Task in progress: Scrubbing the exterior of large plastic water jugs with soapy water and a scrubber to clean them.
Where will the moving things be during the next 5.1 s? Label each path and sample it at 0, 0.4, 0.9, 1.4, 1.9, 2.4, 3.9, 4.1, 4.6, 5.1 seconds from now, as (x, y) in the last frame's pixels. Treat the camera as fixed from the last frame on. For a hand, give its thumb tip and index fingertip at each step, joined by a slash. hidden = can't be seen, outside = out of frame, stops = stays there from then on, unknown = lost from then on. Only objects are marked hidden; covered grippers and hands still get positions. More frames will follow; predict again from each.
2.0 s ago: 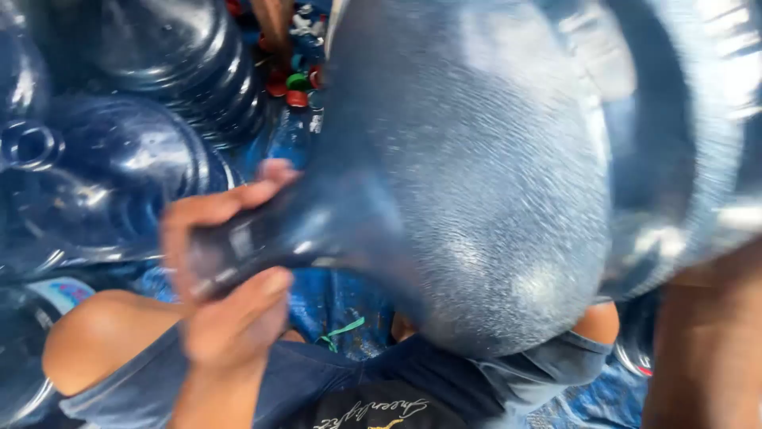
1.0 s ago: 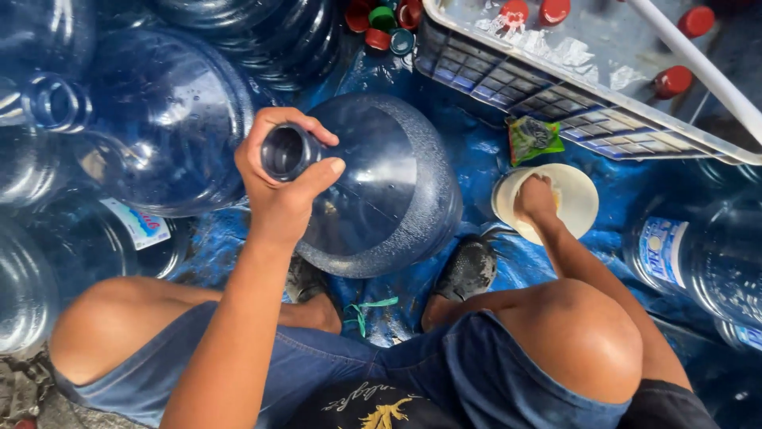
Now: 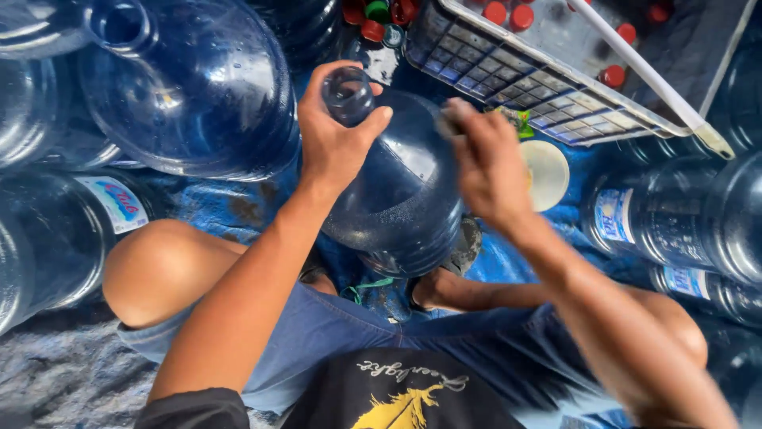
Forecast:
small scrubbing sponge: (452, 122) (449, 178) (415, 183) (410, 222) (460, 199) (450, 199) (459, 182) (391, 203) (439, 163) (445, 174)
left hand: (383, 114)/(357, 70) (367, 111)/(343, 91) (373, 110)/(354, 93) (368, 104)/(351, 90) (369, 107)/(353, 94) (367, 106)/(352, 93) (389, 132)/(378, 113) (392, 130)/(381, 108) (397, 137)/(386, 116) (390, 129)/(377, 107)
right hand: (456, 144)/(447, 107) (445, 208)/(437, 167) (423, 223)/(409, 180) (428, 244)/(415, 208) (453, 225)/(454, 191) (437, 232)/(452, 200) (461, 216)/(451, 175) (417, 234)/(388, 196) (446, 199)/(428, 156) (445, 214)/(436, 172)

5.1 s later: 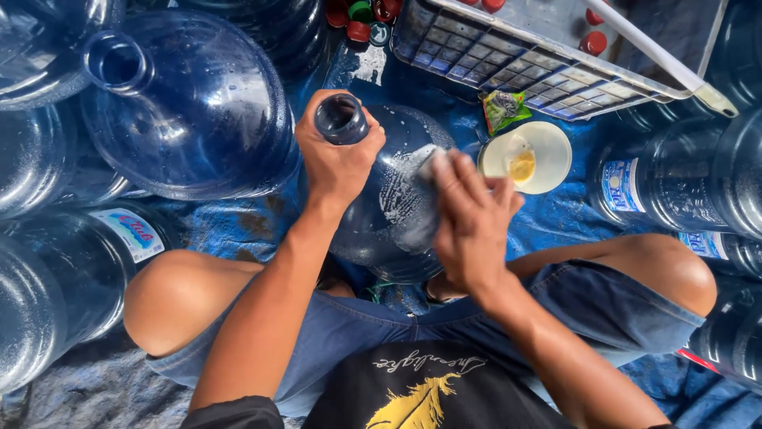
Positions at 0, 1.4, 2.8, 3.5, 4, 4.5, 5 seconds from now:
large blue plastic water jug: (387, 188) (389, 189) (399, 185) (403, 188) (403, 192) (405, 196) (395, 186)
small scrubbing sponge: (436, 166) (454, 202) (401, 226) (419, 187) (422, 153) (469, 154) (431, 223)
left hand: (376, 130)/(359, 111) (359, 117)/(343, 99) (378, 141)/(367, 122) (404, 152)/(394, 135) (422, 149)/(399, 130) (422, 147)/(391, 129) (383, 127)/(354, 102)
right hand: (442, 205)/(426, 165) (445, 224)/(457, 191) (438, 245)/(399, 216) (441, 217)/(413, 178) (419, 185)/(427, 141) (468, 194)/(463, 138) (452, 249)/(435, 215)

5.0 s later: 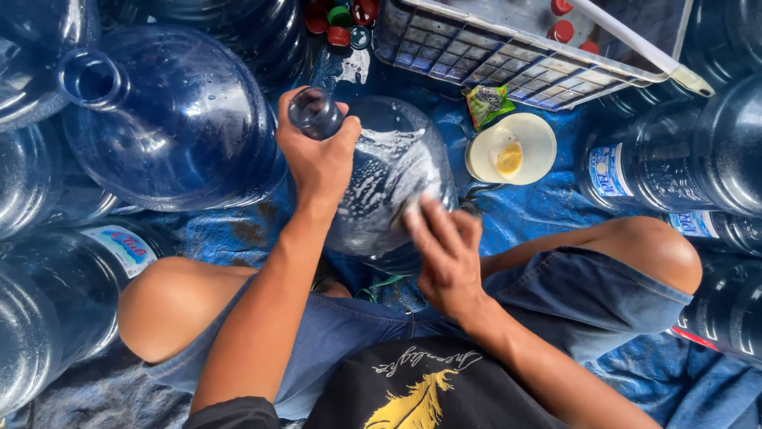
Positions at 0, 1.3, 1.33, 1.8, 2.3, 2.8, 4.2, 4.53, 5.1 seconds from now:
small scrubbing sponge: (411, 213) (456, 186) (456, 180) (389, 194) (411, 205) (452, 189) (403, 195) (388, 204) (402, 161)
left hand: (356, 121)/(324, 97) (352, 120)/(327, 105) (354, 121)/(330, 106) (360, 126)/(342, 110) (357, 126)/(337, 110) (346, 115)/(327, 103) (366, 146)/(349, 121) (365, 143)/(351, 122) (377, 145)/(366, 125)
right hand: (435, 237)/(414, 205) (442, 209)/(459, 178) (446, 200)/(463, 167) (422, 226)/(382, 188) (440, 234)/(411, 195) (443, 216)/(454, 179) (438, 227)/(403, 189) (430, 242)/(383, 202) (424, 207)/(394, 159)

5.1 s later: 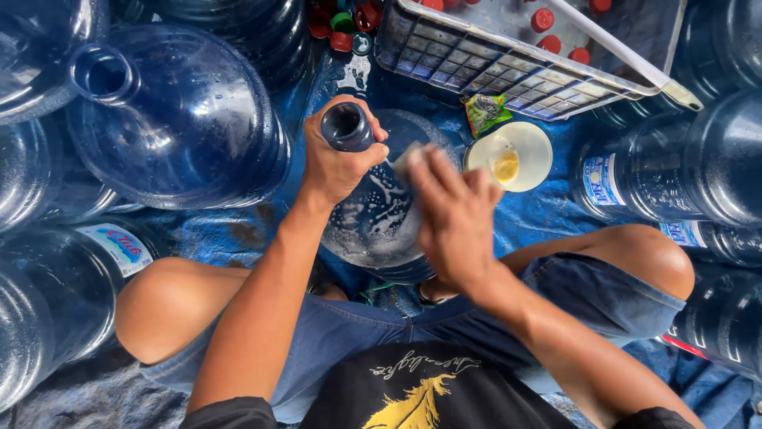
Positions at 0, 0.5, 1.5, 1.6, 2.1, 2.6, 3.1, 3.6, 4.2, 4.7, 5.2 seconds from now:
small scrubbing sponge: (411, 163) (398, 205) (460, 191) (439, 201) (407, 231) (393, 207) (423, 164) (416, 145) (422, 134) (452, 176) (410, 222)
left hand: (385, 147)/(377, 127) (386, 149)/(375, 127) (372, 120)/(337, 94) (372, 118)/(336, 92) (364, 118)/(333, 92) (371, 127)/(340, 105) (374, 130)/(341, 106) (384, 130)/(352, 106) (390, 120)/(347, 105) (378, 123)/(352, 97) (368, 122)/(344, 97)
right hand: (431, 209)/(403, 161) (439, 225)/(403, 187) (449, 214)/(466, 188) (432, 227)/(439, 203) (411, 250)/(419, 220) (420, 233)/(394, 198) (442, 202)/(416, 162) (430, 190)/(410, 145) (429, 172)/(421, 122) (451, 216)/(449, 179) (431, 238)/(418, 209)

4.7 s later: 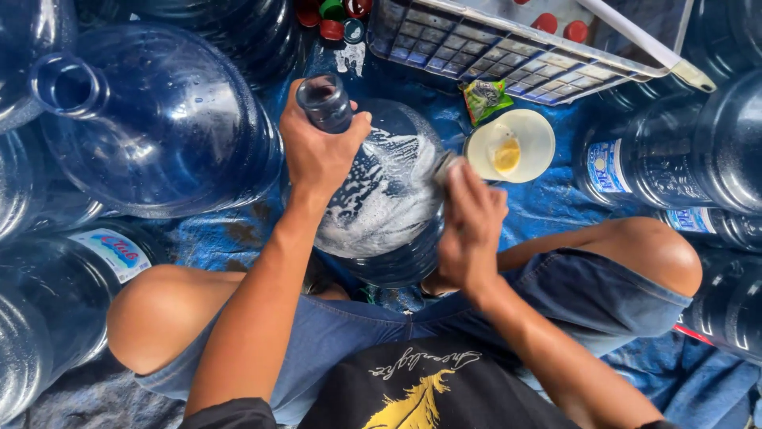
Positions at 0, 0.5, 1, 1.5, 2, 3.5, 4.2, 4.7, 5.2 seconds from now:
small scrubbing sponge: (446, 170) (403, 220) (413, 168) (446, 160) (434, 202) (426, 209) (390, 167) (389, 166) (429, 149)
left hand: (366, 118)/(338, 92) (356, 118)/(330, 92) (364, 125)/(339, 98) (356, 119)/(331, 93) (349, 114)/(320, 86) (342, 124)/(323, 99) (348, 131)/(328, 104) (356, 137)/(338, 114) (350, 133)/(332, 111)
right hand: (447, 212)/(443, 174) (426, 235)/(411, 207) (440, 203)/(411, 163) (445, 200)/(441, 159) (421, 236)/(432, 200) (421, 238)/(434, 196) (412, 203)/(388, 164) (418, 192)/(390, 156) (431, 184)/(423, 140)

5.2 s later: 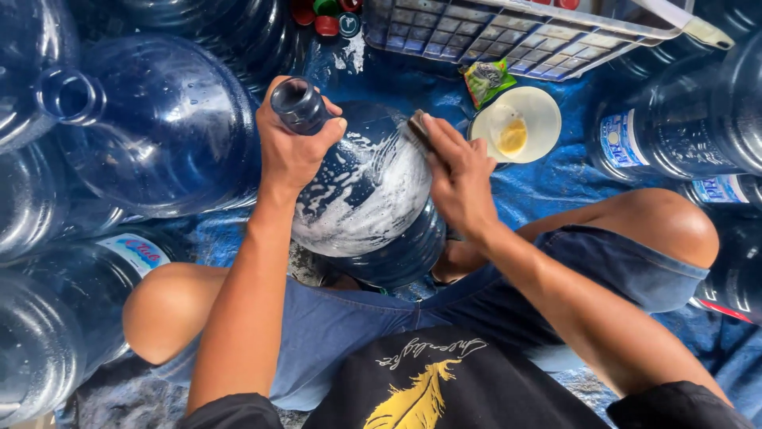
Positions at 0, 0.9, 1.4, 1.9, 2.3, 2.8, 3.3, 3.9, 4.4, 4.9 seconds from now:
small scrubbing sponge: (420, 131) (441, 164) (402, 129) (381, 193) (422, 192) (431, 163) (370, 211) (412, 136) (365, 172) (413, 193)
left hand: (338, 123)/(316, 101) (345, 119)/(325, 103) (341, 123)/(325, 106) (323, 126)/(307, 112) (320, 127)/(301, 114) (324, 130)/(306, 116) (337, 138)/(321, 120) (339, 136)/(322, 120) stops
right hand: (427, 166)/(413, 122) (439, 188)/(439, 147) (419, 177)/(387, 134) (414, 216)/(383, 180) (425, 212)/(426, 181) (429, 198)/(429, 158) (415, 227)/(368, 194) (433, 184)/(397, 131) (409, 207)/(359, 163) (429, 212)/(414, 181)

